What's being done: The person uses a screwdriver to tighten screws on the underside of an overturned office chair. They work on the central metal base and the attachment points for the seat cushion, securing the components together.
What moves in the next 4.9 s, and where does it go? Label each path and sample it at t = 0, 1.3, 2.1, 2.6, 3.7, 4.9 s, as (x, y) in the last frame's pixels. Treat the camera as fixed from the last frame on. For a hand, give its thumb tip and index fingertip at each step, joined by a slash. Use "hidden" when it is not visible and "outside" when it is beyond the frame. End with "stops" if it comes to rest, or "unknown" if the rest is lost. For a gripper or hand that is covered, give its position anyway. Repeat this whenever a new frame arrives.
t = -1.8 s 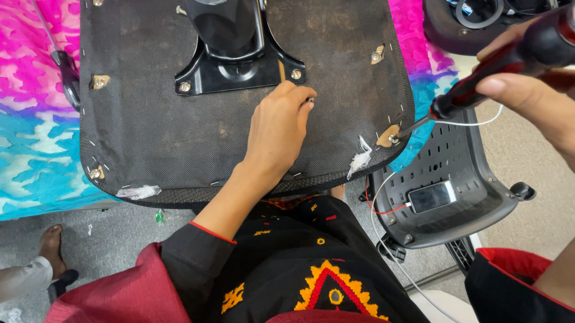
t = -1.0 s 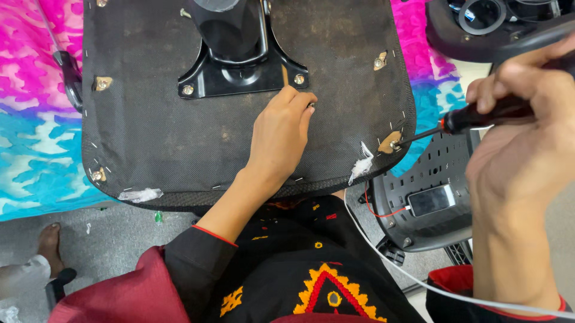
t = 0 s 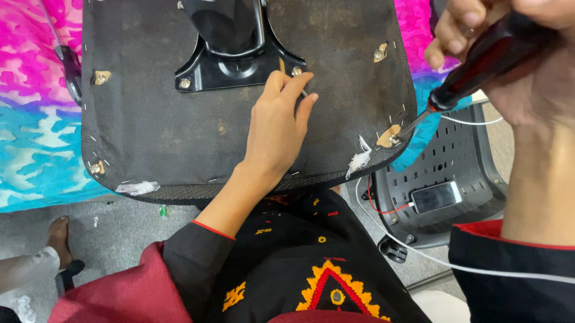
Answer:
red and black screwdriver: (472, 74) (471, 117) (479, 96) (477, 117) outside outside
small silver screw: (394, 140) hidden hidden (393, 145) (377, 151) (377, 151)
left hand: (314, 96)/(309, 74) (459, 151)/(451, 104) (447, 141)/(429, 113) (403, 100)/(417, 92) outside (328, 15)/outside
right hand: (529, 13)/(493, 39) (570, 48)/(545, 132) (571, 20)/(526, 91) outside outside outside

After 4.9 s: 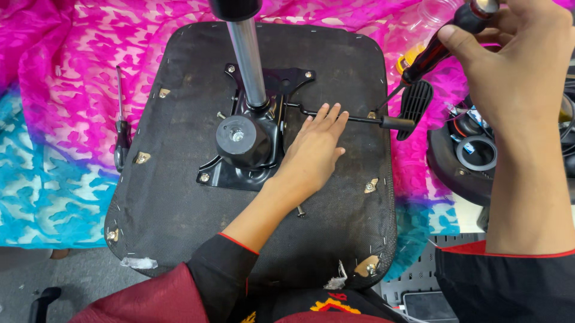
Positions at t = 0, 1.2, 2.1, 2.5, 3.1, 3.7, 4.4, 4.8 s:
red and black screwdriver: (429, 58) (416, 64) (418, 66) (407, 61) (413, 72) (405, 71) stops
small silver screw: (372, 115) (370, 115) (371, 119) (371, 120) (365, 127) (363, 127) (362, 127) (359, 131)
left hand: (340, 152)/(343, 112) (339, 154)/(345, 113) (338, 156)/(345, 116) (345, 151)/(346, 113) (424, 64)/(437, 47) (435, 60)/(439, 40) (426, 70)/(431, 41) (422, 66)/(432, 54)
right hand: (455, 44)/(475, 24) (429, 53)/(437, 30) (436, 20)/(457, 25) (430, 33)/(420, 24) (460, 28)/(438, 17) (430, 29)/(449, 7) (415, 35)/(451, 32) (435, 52)/(415, 29)

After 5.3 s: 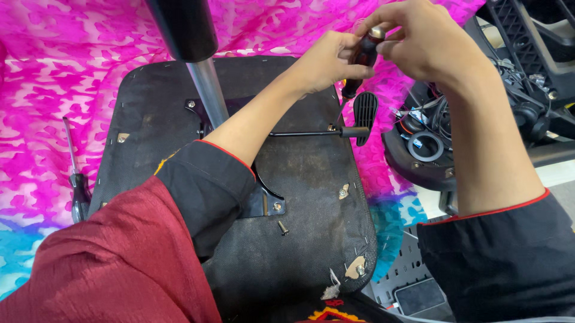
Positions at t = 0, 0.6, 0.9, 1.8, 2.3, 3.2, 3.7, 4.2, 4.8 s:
left hand: (368, 75)/(375, 56) (366, 74)/(375, 56) (367, 77)/(372, 63) (366, 81)/(373, 65) (367, 84)/(375, 64) (364, 87)/(368, 70) (364, 87)/(372, 68) (363, 89)/(368, 73) (364, 89)/(367, 75)
right hand: (379, 50)/(362, 32) (379, 52)/(368, 30) (367, 39)/(394, 33) (361, 42)/(370, 20) (369, 51)/(361, 37) (365, 48)/(380, 32) (361, 37)/(401, 36) (362, 33)/(401, 48) (366, 41)/(384, 38)

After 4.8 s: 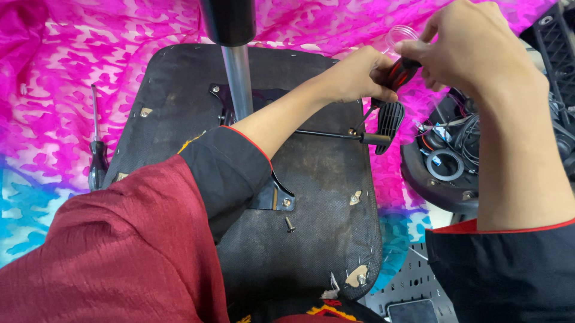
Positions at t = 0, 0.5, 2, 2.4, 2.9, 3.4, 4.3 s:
right hand: (408, 52)/(426, 50) (404, 54)/(424, 62) (405, 48)/(431, 45) (425, 69)/(408, 46) (418, 82)/(407, 63) (414, 76)/(402, 56) (397, 39)/(422, 55)

